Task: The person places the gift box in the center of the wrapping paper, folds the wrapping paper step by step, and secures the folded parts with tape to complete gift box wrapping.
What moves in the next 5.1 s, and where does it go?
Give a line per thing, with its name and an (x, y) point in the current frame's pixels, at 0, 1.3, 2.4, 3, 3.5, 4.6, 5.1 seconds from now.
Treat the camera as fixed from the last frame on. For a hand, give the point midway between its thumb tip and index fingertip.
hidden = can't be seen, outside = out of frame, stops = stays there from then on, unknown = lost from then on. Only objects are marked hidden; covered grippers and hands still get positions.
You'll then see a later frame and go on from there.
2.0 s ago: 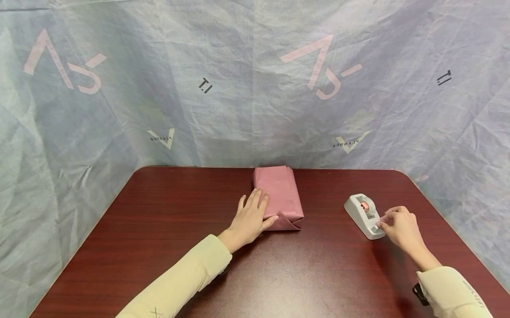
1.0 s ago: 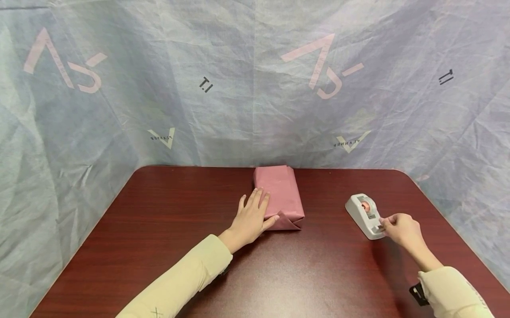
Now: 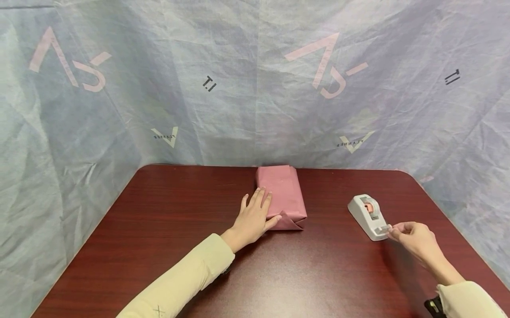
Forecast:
piece of clear tape: (386, 229) (387, 235) (297, 215) (289, 214) (285, 214) stops
right hand: (392, 233) (391, 242) (300, 216) (293, 215) (293, 216) (283, 203) (282, 202)

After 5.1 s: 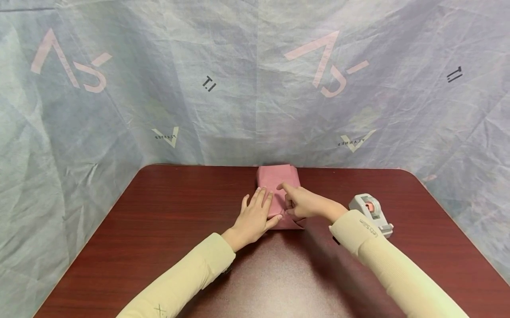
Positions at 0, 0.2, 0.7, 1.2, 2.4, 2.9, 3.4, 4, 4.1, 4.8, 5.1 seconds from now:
gift box in pink wrapping paper: (281, 197) (281, 197) (281, 197) (281, 197) (281, 197) (280, 197) (281, 197) (281, 197) (281, 196) (285, 202) (286, 211)
right hand: (282, 202) (282, 201) (286, 201) (290, 199) (289, 201) (290, 199) (298, 193) (296, 196) (296, 196) (304, 201) (305, 211)

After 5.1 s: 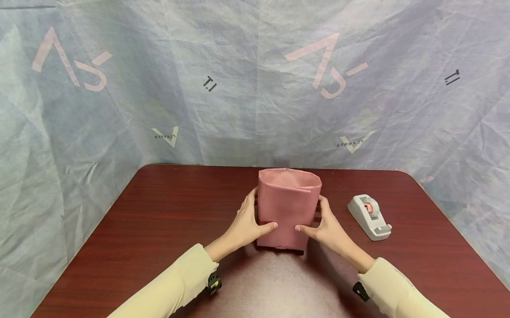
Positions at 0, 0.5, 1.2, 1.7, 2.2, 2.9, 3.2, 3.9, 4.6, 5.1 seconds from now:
gift box in pink wrapping paper: (286, 211) (286, 221) (285, 214) stops
left hand: (268, 205) (273, 213) (272, 202) (272, 200) (269, 197) (267, 195) stops
right hand: (304, 211) (298, 221) (298, 206) (299, 202) (300, 200) (302, 196) (300, 198) (304, 200) (302, 193) (298, 198)

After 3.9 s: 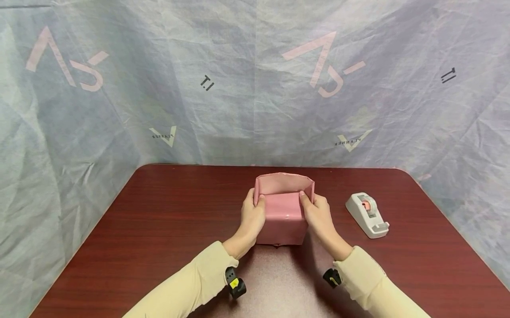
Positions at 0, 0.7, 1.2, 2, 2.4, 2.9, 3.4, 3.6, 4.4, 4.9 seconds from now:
left hand: (265, 194) (264, 194) (264, 191) (263, 183) (263, 180) (264, 189) stops
right hand: (302, 199) (300, 192) (296, 197) (295, 197) (295, 197) (297, 197) (298, 193) (299, 188) (305, 185) (298, 186)

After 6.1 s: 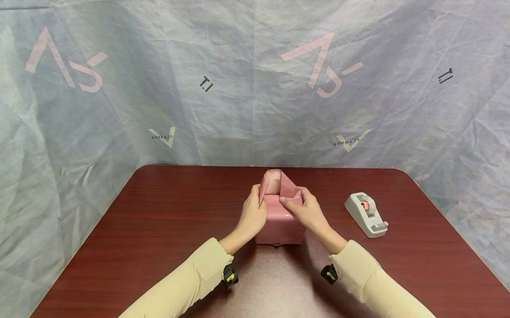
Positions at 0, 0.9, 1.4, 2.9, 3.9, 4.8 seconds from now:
left hand: (266, 193) (266, 193) (266, 193) (267, 193) (264, 187) (270, 181)

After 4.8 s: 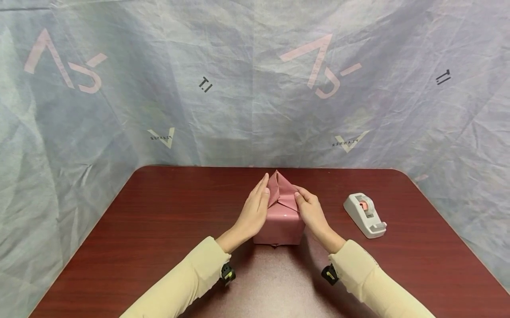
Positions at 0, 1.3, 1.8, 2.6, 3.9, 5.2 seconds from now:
left hand: (269, 181) (274, 195) (272, 192) (269, 189) (276, 197) (268, 197)

